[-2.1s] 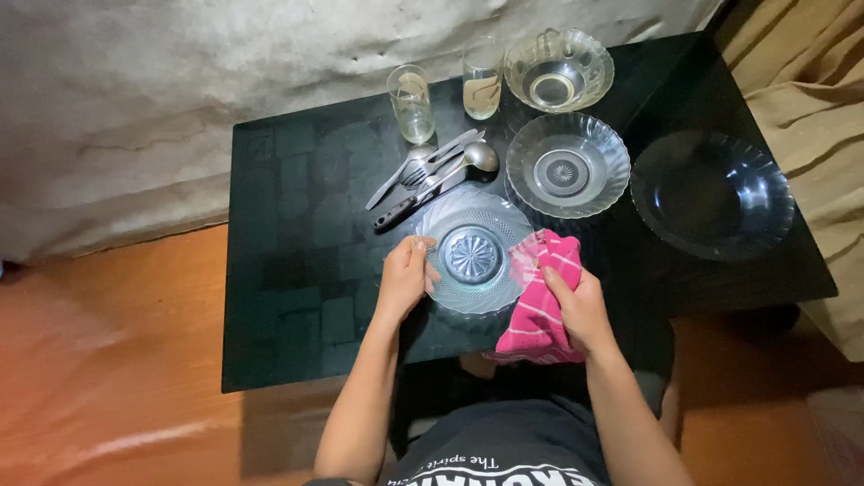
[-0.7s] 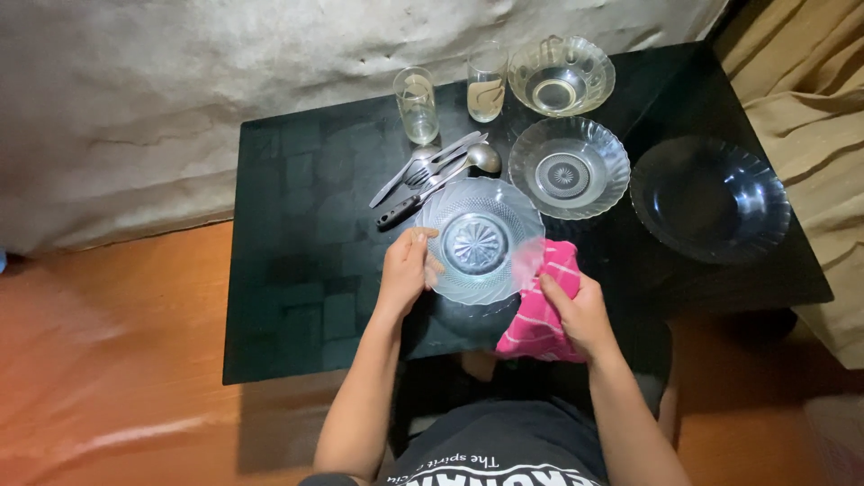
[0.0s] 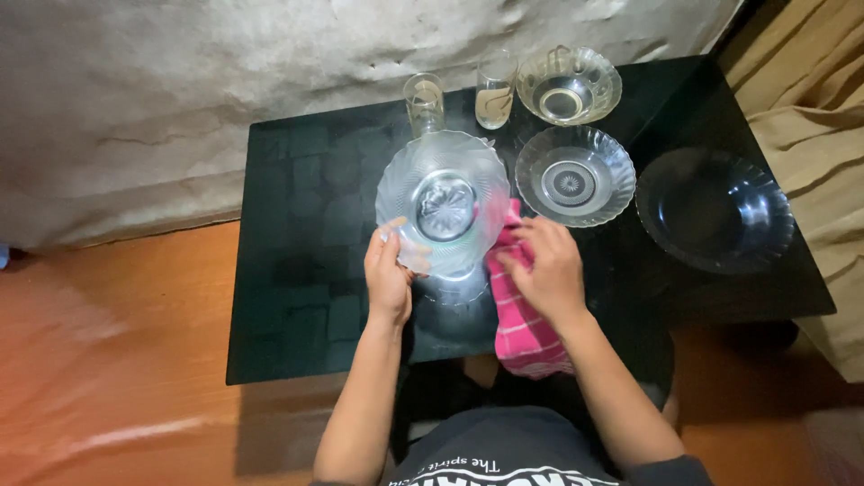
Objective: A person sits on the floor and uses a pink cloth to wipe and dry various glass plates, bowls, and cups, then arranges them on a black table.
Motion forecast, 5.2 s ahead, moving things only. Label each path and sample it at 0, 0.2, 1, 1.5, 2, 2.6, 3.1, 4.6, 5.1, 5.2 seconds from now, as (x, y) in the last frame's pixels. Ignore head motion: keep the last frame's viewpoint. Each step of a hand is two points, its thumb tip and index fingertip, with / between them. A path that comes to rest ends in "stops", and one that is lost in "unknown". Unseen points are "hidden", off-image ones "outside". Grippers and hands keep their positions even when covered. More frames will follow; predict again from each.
pale green textured glass bowl: (443, 204) (397, 192) (358, 162) (360, 159) stops
pink cloth with white stripes: (524, 300) (510, 284) (521, 285) (521, 285) (521, 285) (521, 285) (521, 285) (546, 303) (467, 309) (452, 297)
large blue glass plate: (714, 211) (714, 211) (714, 211) (714, 211) (714, 211) (714, 204) (763, 198) (440, 232) (452, 230) (481, 253)
left hand: (393, 235)/(403, 224) (357, 229)/(363, 222) (334, 187)/(322, 192) (339, 182)/(328, 184) (351, 182)/(330, 185) (359, 196)/(350, 190) (464, 216)/(472, 230) (389, 246)/(417, 233) (409, 247)/(435, 232) (409, 250)/(436, 234)
right hand: (503, 255)/(519, 238) (508, 266)/(514, 250) (526, 276)/(525, 267) (610, 254)/(608, 238) (670, 248)/(659, 250) (694, 245)/(702, 247) (716, 261)/(753, 245) (572, 299)/(567, 303) (468, 287)/(465, 270) (428, 307)/(422, 278)

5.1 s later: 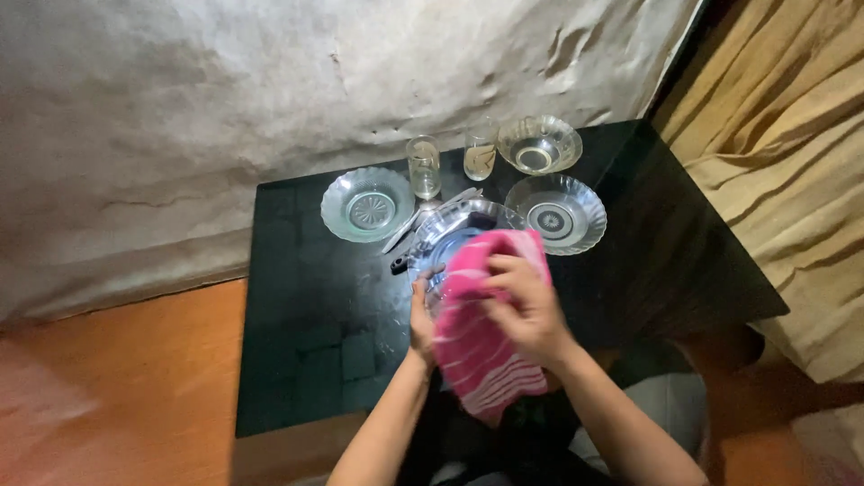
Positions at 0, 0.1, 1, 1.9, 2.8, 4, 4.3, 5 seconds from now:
pink cloth with white stripes: (486, 321) (467, 317) (548, 304) (550, 293) (586, 311) (630, 278) (676, 242) (591, 240)
large blue glass plate: (459, 259) (487, 277) (548, 290) (522, 278) (565, 268) (591, 251) (626, 231) (543, 233)
left hand: (415, 282)/(437, 268) (416, 285)/(439, 270) (495, 284)/(520, 273) (461, 254)/(493, 255) (505, 255)/(533, 254) (541, 259)/(551, 245) (510, 229)/(547, 240) (500, 209)/(516, 207)
right hand: (483, 303)/(479, 288) (444, 330)/(436, 303) (527, 271)/(535, 266) (556, 275)/(546, 239) (569, 293)/(575, 283) (667, 264)/(687, 238) (663, 243)/(686, 228) (566, 301)/(554, 242)

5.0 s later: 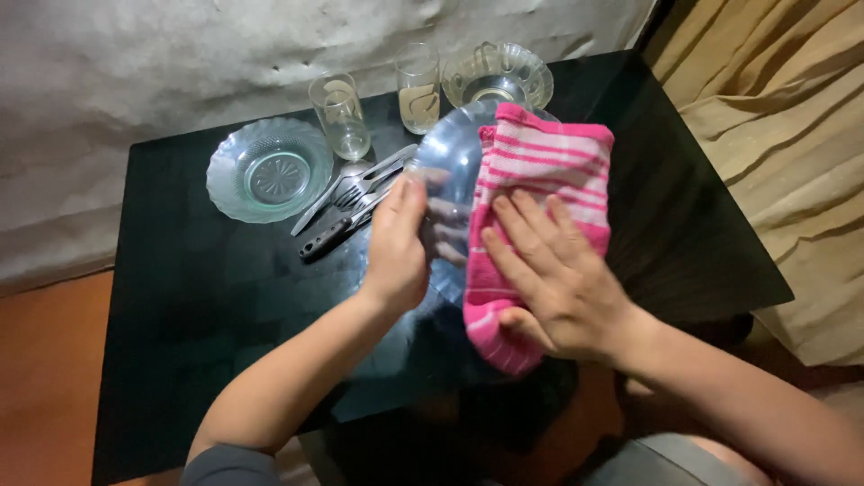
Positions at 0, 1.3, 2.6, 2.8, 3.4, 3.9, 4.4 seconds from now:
pink cloth with white stripes: (536, 229) (584, 256) (553, 276) (547, 275) (552, 256) (538, 267) (538, 271)
large blue glass plate: (473, 216) (542, 202) (504, 206) (496, 197) (507, 228) (502, 233) (492, 201)
left hand: (415, 181)/(442, 176) (457, 223)/(470, 223) (420, 180)/(432, 219) (415, 185)/(434, 218) (441, 209)/(469, 263) (422, 209)/(469, 261) (373, 189)/(430, 247)
right hand: (494, 324)/(482, 234) (647, 157)/(619, 199) (592, 181)/(581, 215) (596, 159)/(570, 207) (568, 194)/(577, 135) (559, 193)/(574, 138) (583, 201)/(590, 144)

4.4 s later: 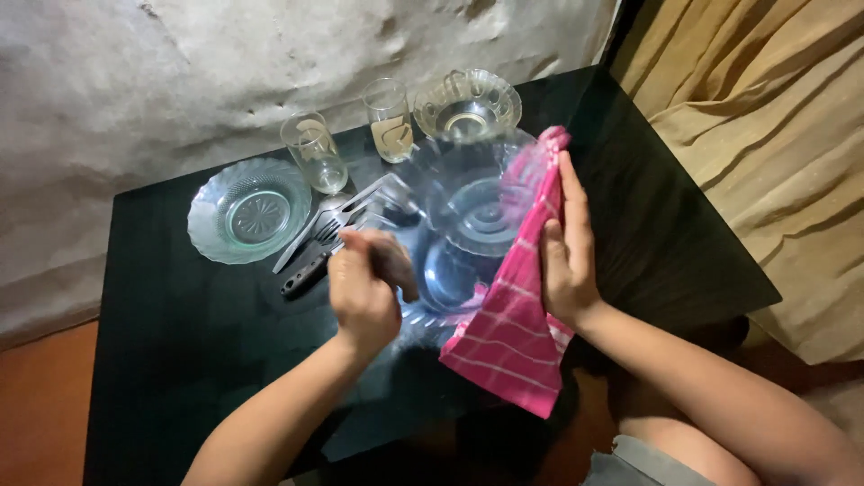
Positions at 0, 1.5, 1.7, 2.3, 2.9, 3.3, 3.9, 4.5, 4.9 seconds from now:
pink cloth with white stripes: (516, 297) (496, 311) (500, 317) (521, 295) (541, 274) (476, 267) (492, 269) (528, 256) (501, 287)
large blue glass plate: (462, 232) (479, 264) (472, 249) (452, 205) (478, 225) (476, 248) (464, 269) (450, 230) (437, 210)
left hand: (340, 230)/(403, 283) (424, 295)/(438, 322) (420, 310)/(432, 311) (353, 230)/(406, 264) (403, 215)/(422, 262) (390, 263)/(422, 281) (403, 261)/(442, 310) (332, 244)/(408, 288) (317, 207)/(355, 240)
right hand: (553, 225)/(556, 167) (463, 259)/(461, 194) (441, 289)/(433, 232) (558, 193)/(532, 236) (581, 189)/(572, 187) (426, 329)/(407, 266) (457, 325)/(436, 242) (546, 237)/(565, 154) (497, 288)/(491, 303)

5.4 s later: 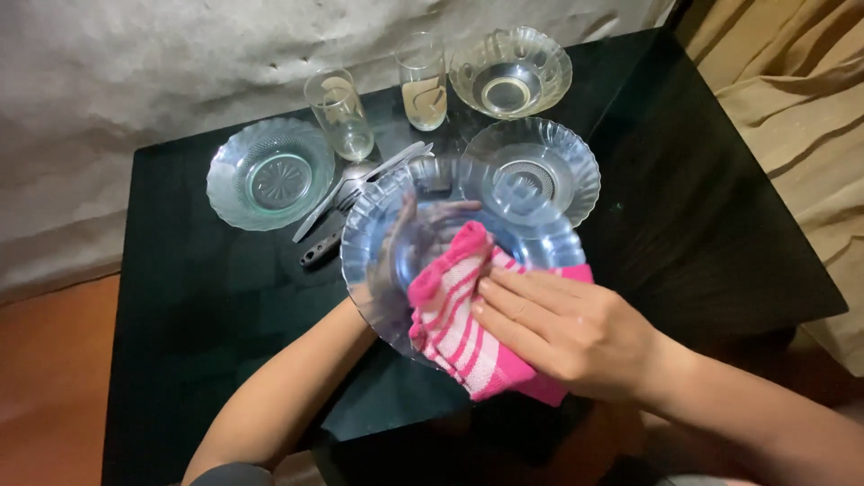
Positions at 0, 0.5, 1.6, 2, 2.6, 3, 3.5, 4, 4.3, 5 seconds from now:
pink cloth with white stripes: (479, 321) (534, 290) (519, 278) (487, 290) (486, 288) (519, 248) (508, 297) (533, 291) (551, 288) (522, 292)
large blue glass plate: (459, 263) (497, 237) (479, 254) (488, 270) (470, 252) (479, 254) (489, 284) (482, 282) (476, 268) (413, 218)
left hand: (409, 193)/(479, 204) (378, 206)/(487, 205) (388, 242)/(456, 237) (392, 258)/(446, 238) (376, 251)/(445, 239) (389, 260)/(444, 242) (413, 290)/(454, 276) (424, 317)/(462, 255) (402, 304)/(447, 247) (364, 289)/(386, 216)
right hand: (513, 324)/(479, 309) (564, 282)/(535, 264) (503, 286)/(510, 213) (438, 314)/(423, 246) (458, 332)/(451, 261) (451, 236)/(483, 149) (414, 281)/(422, 218) (473, 217)/(516, 198) (506, 193)/(551, 196) (510, 199)/(506, 232)

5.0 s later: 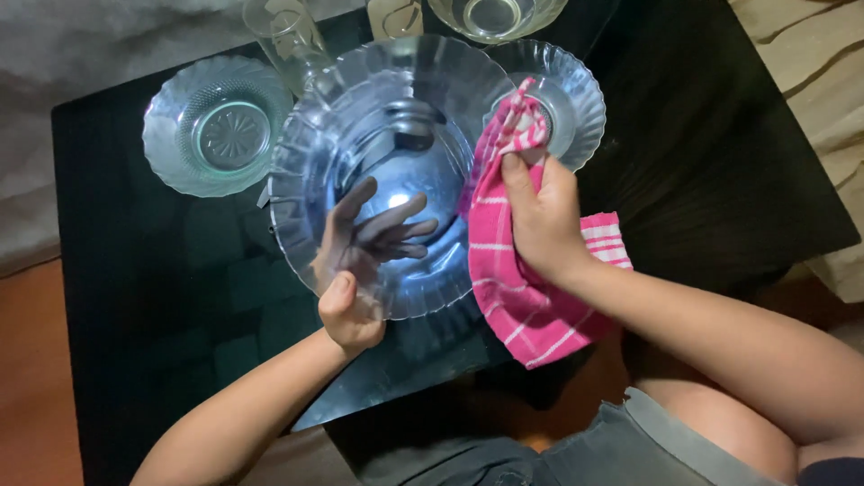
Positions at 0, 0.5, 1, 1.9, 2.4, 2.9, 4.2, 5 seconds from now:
pink cloth with white stripes: (529, 257) (533, 265) (560, 255) (504, 265) (504, 257) (500, 265) (510, 272) (548, 286)
large blue glass plate: (398, 178) (402, 158) (462, 195) (469, 204) (463, 204) (457, 200) (423, 169) (436, 188)
left hand: (349, 270)/(366, 178) (417, 286)/(391, 193) (389, 234)/(429, 213) (366, 237)/(424, 233) (365, 235)/(421, 236) (353, 236)/(418, 202) (328, 234)/(389, 191) (334, 235)/(409, 201)
right hand: (512, 148)/(508, 188) (498, 203)/(502, 211) (555, 191)/(565, 214) (418, 305)/(394, 212) (429, 281)/(403, 194) (438, 302)/(403, 211) (465, 289)/(440, 230) (547, 251)/(564, 252)

